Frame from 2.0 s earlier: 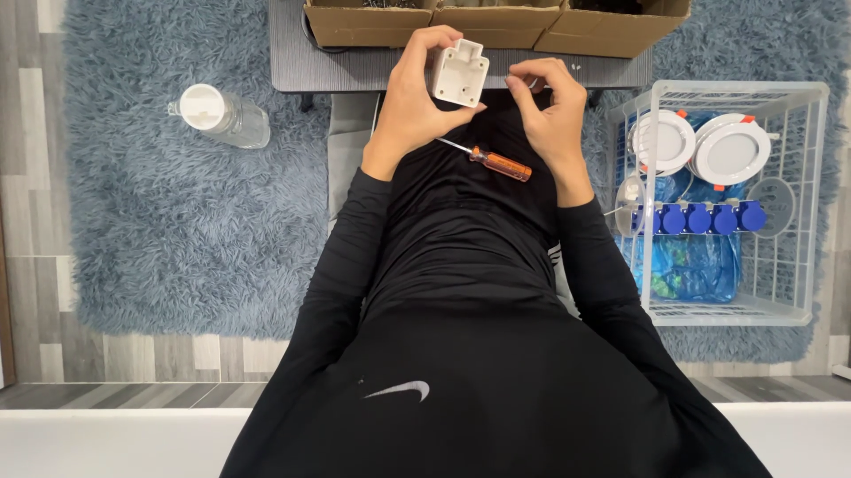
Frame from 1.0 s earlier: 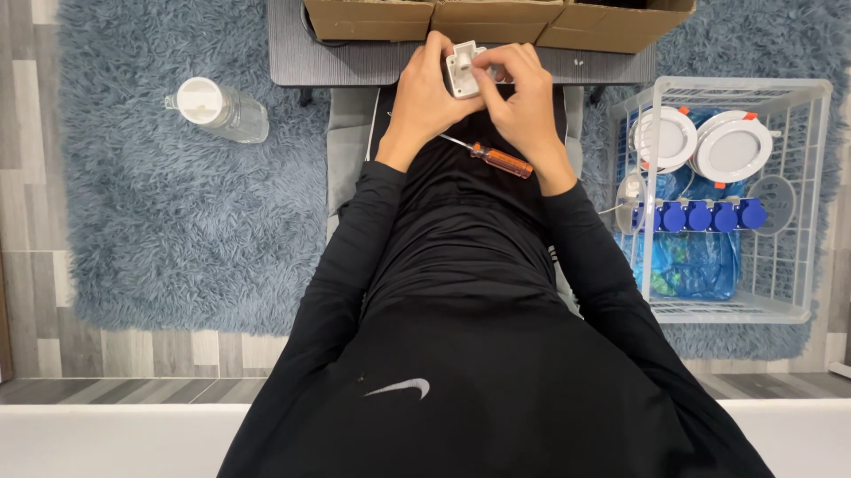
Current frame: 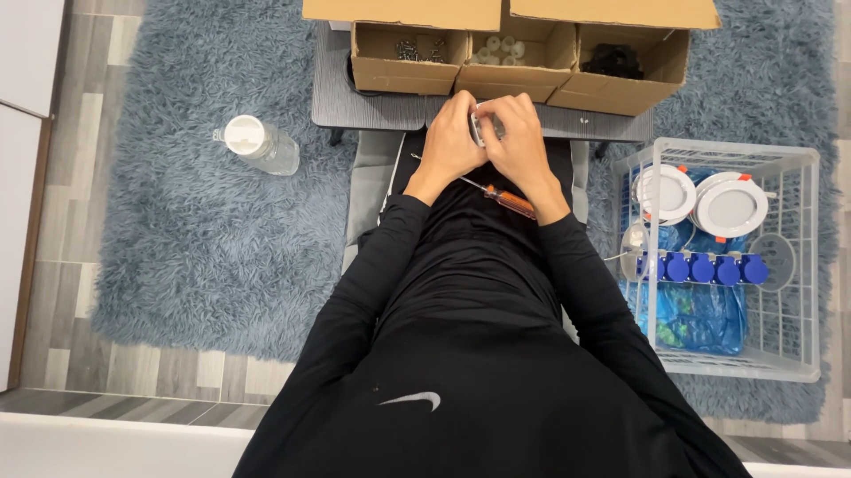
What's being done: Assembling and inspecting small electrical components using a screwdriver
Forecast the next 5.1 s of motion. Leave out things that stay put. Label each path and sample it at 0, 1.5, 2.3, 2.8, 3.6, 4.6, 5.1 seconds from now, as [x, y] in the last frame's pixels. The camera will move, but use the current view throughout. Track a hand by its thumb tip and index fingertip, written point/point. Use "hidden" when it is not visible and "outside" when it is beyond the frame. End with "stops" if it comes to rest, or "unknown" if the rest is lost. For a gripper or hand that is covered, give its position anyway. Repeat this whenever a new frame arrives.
left hand: [494, 137]/[473, 116] [495, 136]/[475, 116] [496, 135]/[474, 116] [495, 135]/[475, 116] [495, 132]/[474, 116] [497, 156]/[484, 98] [500, 149]/[483, 106]

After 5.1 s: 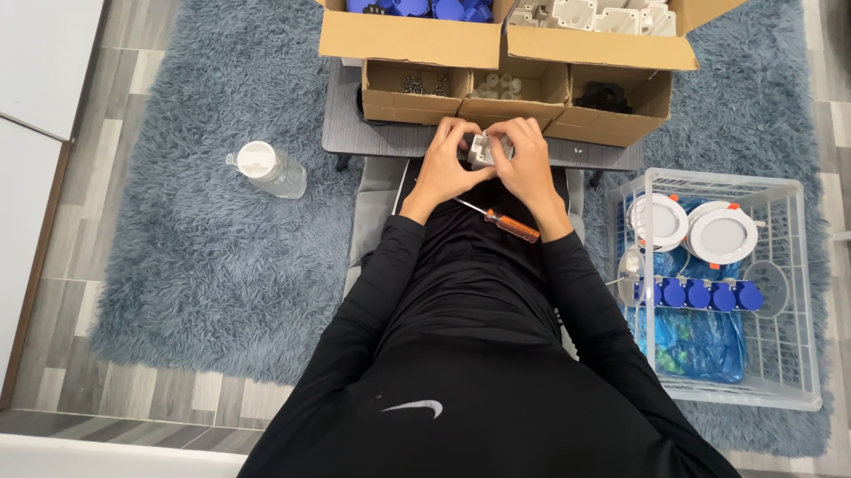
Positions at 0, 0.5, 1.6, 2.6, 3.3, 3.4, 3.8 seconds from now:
left hand: [498, 173]/[482, 133] [498, 174]/[484, 125] [494, 182]/[499, 126] stops
right hand: [492, 138]/[487, 133] [499, 133]/[493, 130] [508, 136]/[503, 132] [507, 140]/[504, 132] [501, 146]/[498, 137] [492, 149]/[489, 144] [483, 151]/[480, 149]

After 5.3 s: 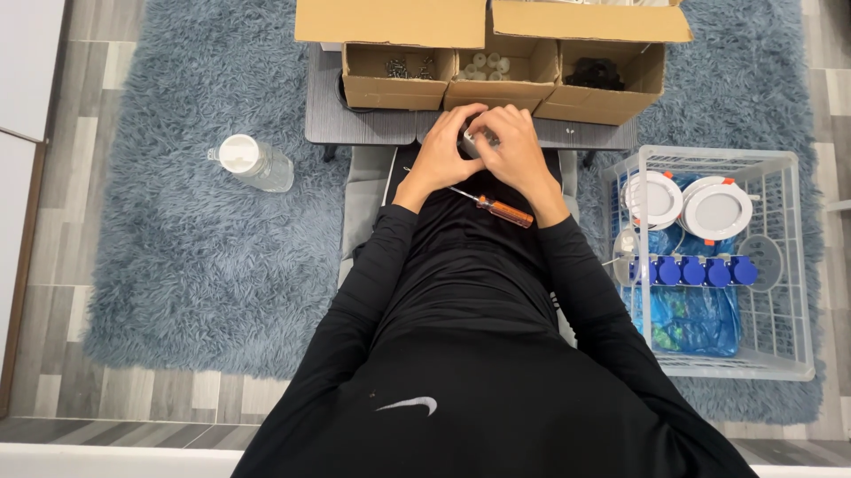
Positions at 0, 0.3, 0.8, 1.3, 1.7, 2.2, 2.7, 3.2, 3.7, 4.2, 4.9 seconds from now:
left hand: [494, 163]/[488, 105] [498, 158]/[487, 99] [482, 158]/[467, 117] [490, 157]/[481, 109] [491, 158]/[482, 110] [490, 156]/[482, 112] [483, 152]/[474, 108] stops
right hand: [475, 135]/[472, 133] [500, 117]/[495, 112] [498, 118]/[492, 113] [503, 117]/[499, 111] [504, 117]/[500, 112] [502, 119]/[500, 115] [493, 125]/[488, 116] [482, 118]/[475, 116] stops

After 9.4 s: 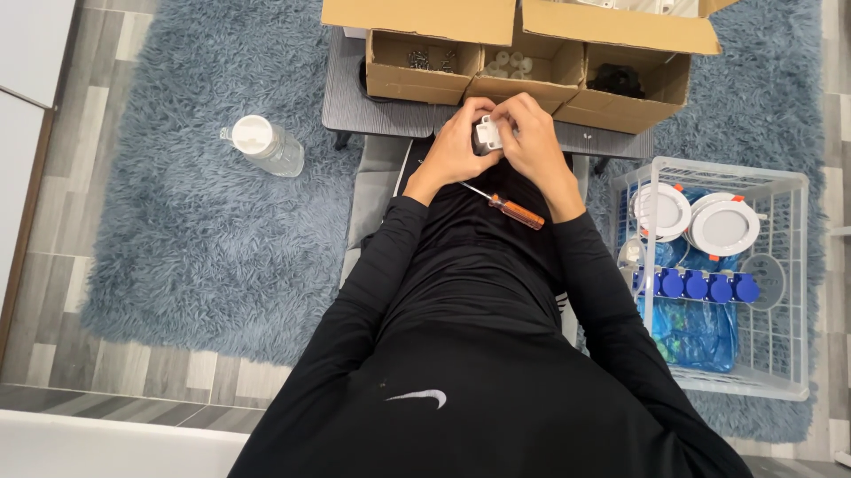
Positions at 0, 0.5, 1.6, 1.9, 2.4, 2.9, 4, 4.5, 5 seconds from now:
white plastic socket housing: [488, 134] [487, 135] [486, 135] [492, 132] [496, 132] [504, 128] [515, 121] [531, 115] [528, 121]
left hand: [502, 158]/[494, 109] [502, 157]/[494, 108] [501, 156]/[494, 107] [501, 156]/[493, 108] [503, 158]/[496, 110] [502, 122]/[507, 99] [509, 124]/[513, 85] [523, 146]/[517, 82] [519, 137]/[517, 86]
right hand: [500, 121]/[494, 119] [499, 120]/[493, 119] [498, 119]/[491, 118] [507, 129]/[502, 128] [523, 135]/[516, 134] [521, 137]/[515, 135] [525, 149]/[548, 89] [535, 132]/[555, 81] [529, 135]/[545, 88]

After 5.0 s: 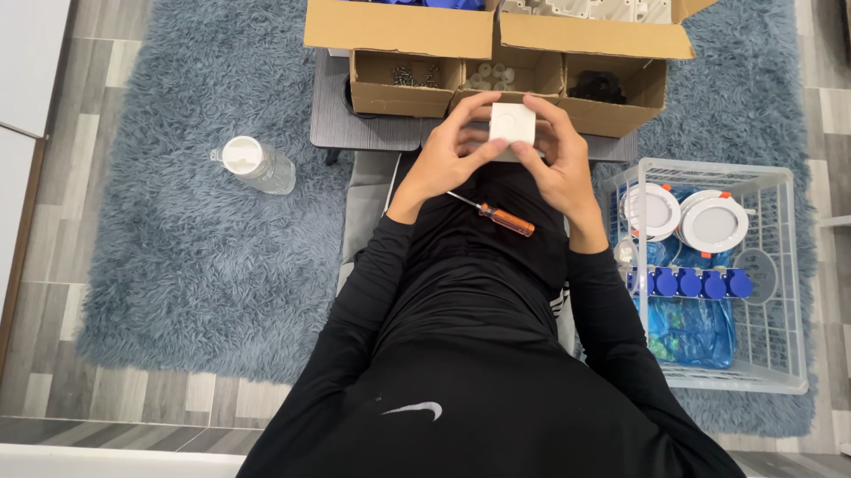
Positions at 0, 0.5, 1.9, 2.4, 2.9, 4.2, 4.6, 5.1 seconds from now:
white socket with blue cap: [739, 283] [739, 283] [739, 283] [739, 283] [739, 283] [738, 279] [731, 289] outside
left hand: [504, 146]/[500, 96] [510, 157]/[502, 98] [510, 153]/[500, 129] [507, 151]/[499, 130] [506, 153]/[497, 133] [503, 151]/[498, 136] [498, 154]/[496, 139] [521, 152]/[518, 136]

